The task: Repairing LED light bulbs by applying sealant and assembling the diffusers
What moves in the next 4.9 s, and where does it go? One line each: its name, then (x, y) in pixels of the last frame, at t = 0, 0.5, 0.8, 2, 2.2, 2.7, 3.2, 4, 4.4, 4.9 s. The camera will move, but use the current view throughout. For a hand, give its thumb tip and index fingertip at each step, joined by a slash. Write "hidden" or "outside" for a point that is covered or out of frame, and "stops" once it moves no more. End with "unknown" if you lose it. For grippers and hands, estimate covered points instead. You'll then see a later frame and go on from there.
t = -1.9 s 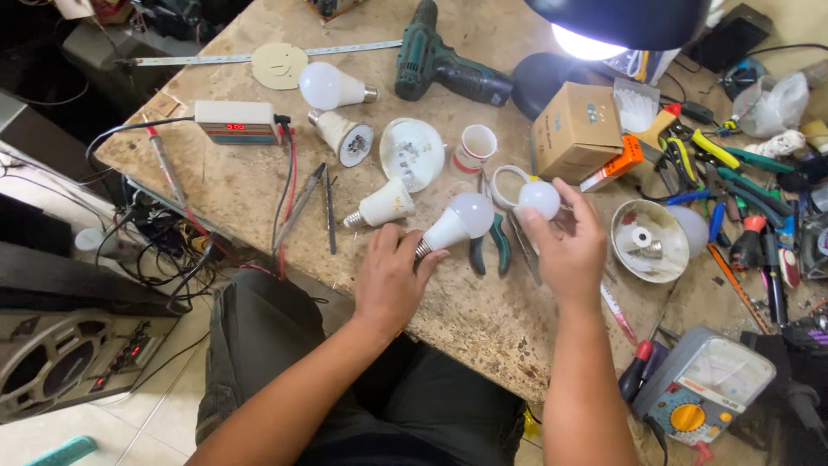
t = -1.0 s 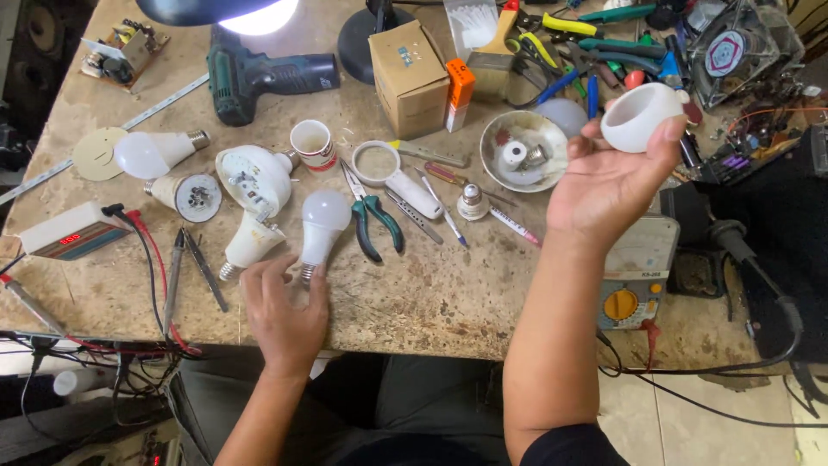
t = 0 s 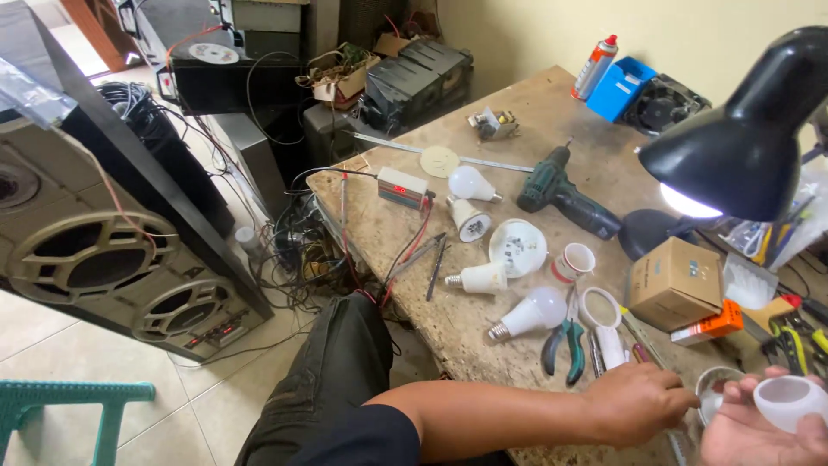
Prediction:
small frosted diffuser dome: (790, 403) (731, 349) (687, 336) (682, 338) (686, 341) (635, 332) (639, 331) (665, 328) (671, 325) (663, 328)
small white bulb base with screw cap: (672, 355) (669, 301) (665, 301) (643, 308) (639, 311) (638, 302) (639, 304) (642, 310) (648, 305) (646, 302)
left hand: (678, 421)/(690, 402) (678, 282)/(672, 284) (669, 284)/(672, 271) (643, 272)/(655, 295) (646, 277)/(648, 295) (641, 270)/(642, 284) (636, 268)/(644, 285) (639, 273)/(650, 284) (648, 284)/(656, 286) (650, 284)/(656, 282)
right hand: (811, 420)/(809, 382) (727, 356)/(760, 347) (661, 342)/(717, 329) (676, 349)/(706, 329) (665, 353)/(700, 329) (610, 337)/(649, 307) (614, 334)/(646, 303) (636, 329)/(693, 320) (641, 329)/(700, 317) (639, 337)/(690, 324)

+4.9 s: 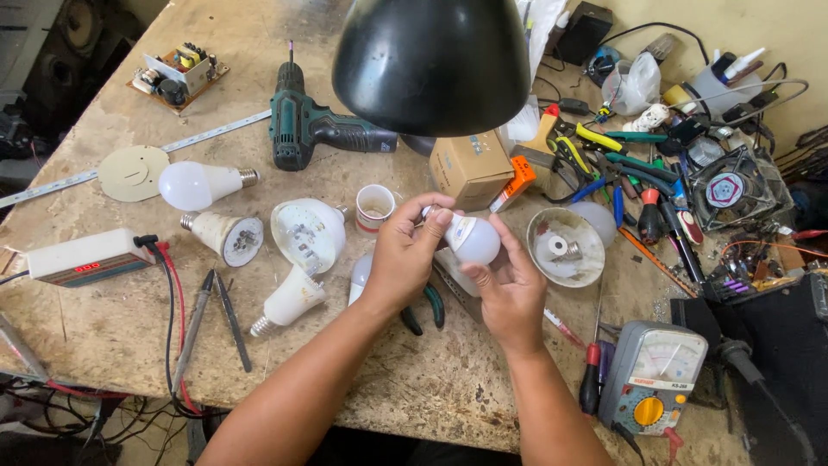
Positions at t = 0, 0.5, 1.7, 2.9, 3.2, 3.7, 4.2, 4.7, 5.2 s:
small frosted diffuser dome: (477, 241) (478, 243) (493, 252) (495, 250) (497, 247) (475, 262) (477, 267) (474, 264) (469, 292)
small white bulb base with screw cap: (452, 225) (452, 228) (496, 218) (514, 220) (515, 220) (485, 233) (483, 237) (475, 236) (444, 275)
yellowed LED bulb body without diffuser: (225, 236) (225, 236) (225, 236) (225, 236) (225, 236) (225, 236) (234, 232) (245, 251) (208, 252)
left hand: (444, 208)/(449, 198) (448, 211)/(451, 198) (423, 255)/(425, 231) (392, 340)/(378, 310) (386, 349)/(375, 322) (214, 266)/(228, 215) (220, 265)/(225, 208) (300, 261)/(241, 218) (260, 257)/(186, 238)
right hand: (463, 267)/(495, 219) (479, 260)/(492, 218) (513, 251)/(487, 223) (499, 245)/(509, 217) (497, 244)/(511, 221) (464, 261)/(479, 230) (460, 265)/(478, 230) (452, 269)/(473, 232) (449, 318)/(458, 269)

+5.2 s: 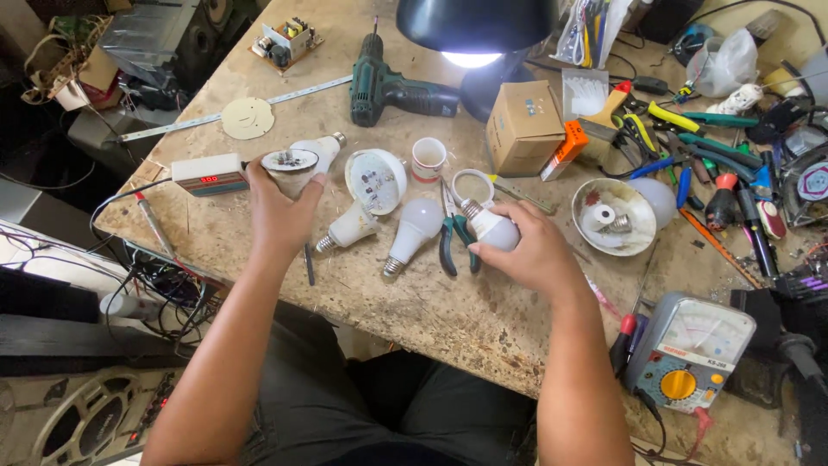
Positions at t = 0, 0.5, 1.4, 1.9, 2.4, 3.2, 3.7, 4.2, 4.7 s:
yellowed LED bulb body without diffuser: (290, 170) (304, 183) stops
white LED bulb body without diffuser: (348, 228) (348, 228) (348, 228) (354, 228) (341, 230) (341, 234) (341, 237) (345, 244) (314, 230)
left hand: (327, 179)/(275, 158) (344, 185)/(290, 155) (356, 231)/(323, 205) (365, 246)/(336, 220) (351, 253)/(323, 225) (350, 255)/(321, 224) (347, 258)/(322, 228) (342, 257)/(327, 225) (328, 257)/(321, 235)
right hand: (477, 253)/(492, 212) (461, 261)/(482, 207) (469, 258)/(488, 201) (469, 261)/(485, 201) (466, 255)/(486, 200) (465, 256)/(486, 201) (465, 256)/(487, 200) (466, 250)/(485, 199) (476, 225)/(494, 196)

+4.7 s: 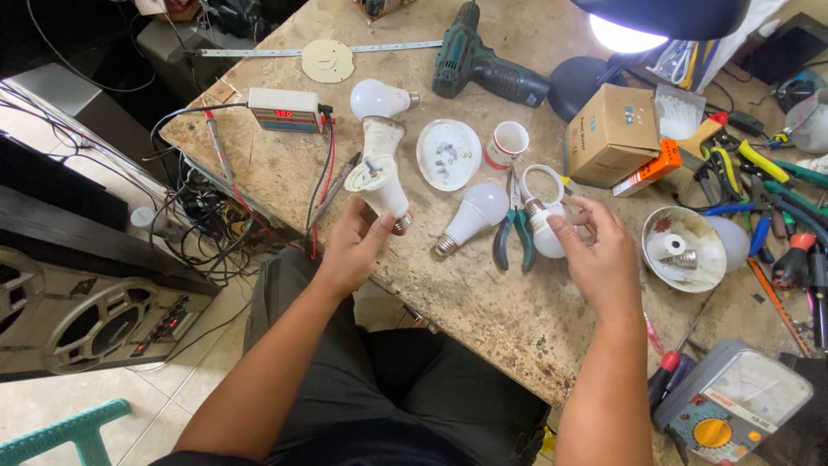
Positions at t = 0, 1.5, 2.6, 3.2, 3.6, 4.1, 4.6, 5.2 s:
small white bulb base with screw cap: (541, 215) hidden (569, 208) hidden hidden hidden hidden hidden
yellowed LED bulb body without diffuser: (380, 137) (380, 137) (598, 150) (608, 143) (597, 146) stops
white LED bulb body without diffuser: (380, 189) (537, 191) (672, 175) (683, 176) (667, 176) (651, 177) (644, 182) (653, 184)
left hand: (391, 219)/(388, 195) (509, 211)/(471, 175) (575, 174)/(558, 163) (607, 178)/(588, 157) (604, 189)/(570, 160) (604, 188)/(565, 157) stops
right hand: (548, 222)/(572, 197) (513, 228)/(516, 215) (648, 203)/(650, 181) (654, 204)/(661, 188) (640, 204)/(649, 189) (626, 204)/(632, 184) (615, 208)/(627, 186) (618, 212)/(635, 185)

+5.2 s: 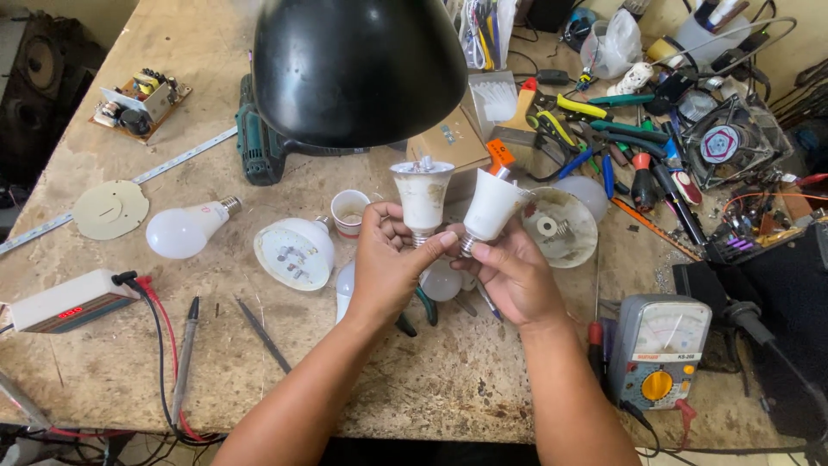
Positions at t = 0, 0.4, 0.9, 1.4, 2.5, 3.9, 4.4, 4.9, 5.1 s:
yellowed LED bulb body without diffuser: (422, 197) (430, 201) (444, 205) (443, 209) (428, 225) (419, 248) (422, 251) (417, 251) (410, 247)
white LED bulb body without diffuser: (492, 208) (502, 211) (506, 217) (505, 220) (495, 244) (509, 244) (511, 248) stops
left hand: (451, 234)/(403, 212) (456, 239)/(409, 218) (462, 248)/(427, 210) (464, 250)/(435, 207) (442, 245)/(423, 195) (463, 267)/(426, 206) (475, 285)/(428, 201) (471, 283)/(422, 200) (465, 271)/(395, 190)
right hand: (476, 249)/(479, 212) (478, 247)/(479, 211) (470, 259)/(477, 218) (471, 256)/(475, 215) (454, 263)/(470, 205) (461, 252)/(482, 230) (461, 243)/(487, 226) (458, 243)/(494, 220) (462, 242)/(497, 221)

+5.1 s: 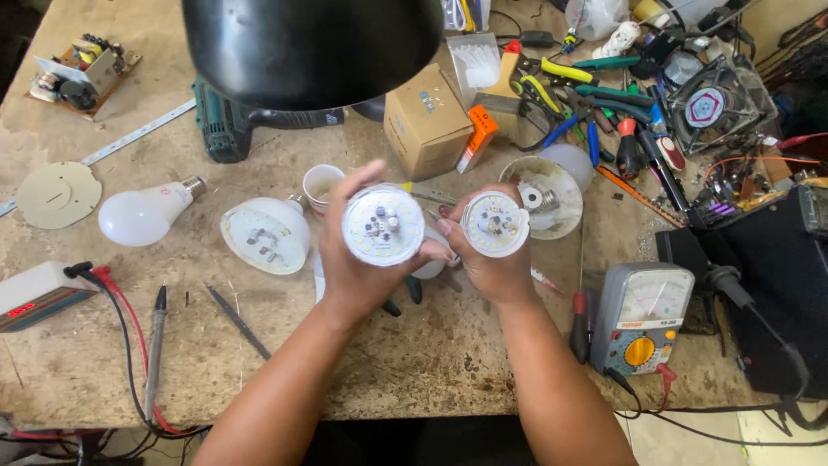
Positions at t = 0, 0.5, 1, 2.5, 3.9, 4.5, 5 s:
yellowed LED bulb body without diffuser: (383, 227) (346, 224) (243, 334) (234, 316) (254, 364) (243, 348) (243, 348)
white LED bulb body without diffuser: (494, 224) (484, 207) (441, 237) (365, 282) (290, 304) stops
left hand: (443, 249)/(365, 166) (421, 235)/(335, 195) (303, 338)/(218, 323) (256, 344)/(186, 320) (274, 407)/(234, 342) (198, 440)/(154, 383) unknown
right hand: (440, 219)/(476, 195) (458, 221)/(492, 183) (409, 283)/(446, 203) (351, 328)/(377, 266) (298, 378)/(293, 327) (425, 397)/(447, 361) (411, 431)/(433, 382)

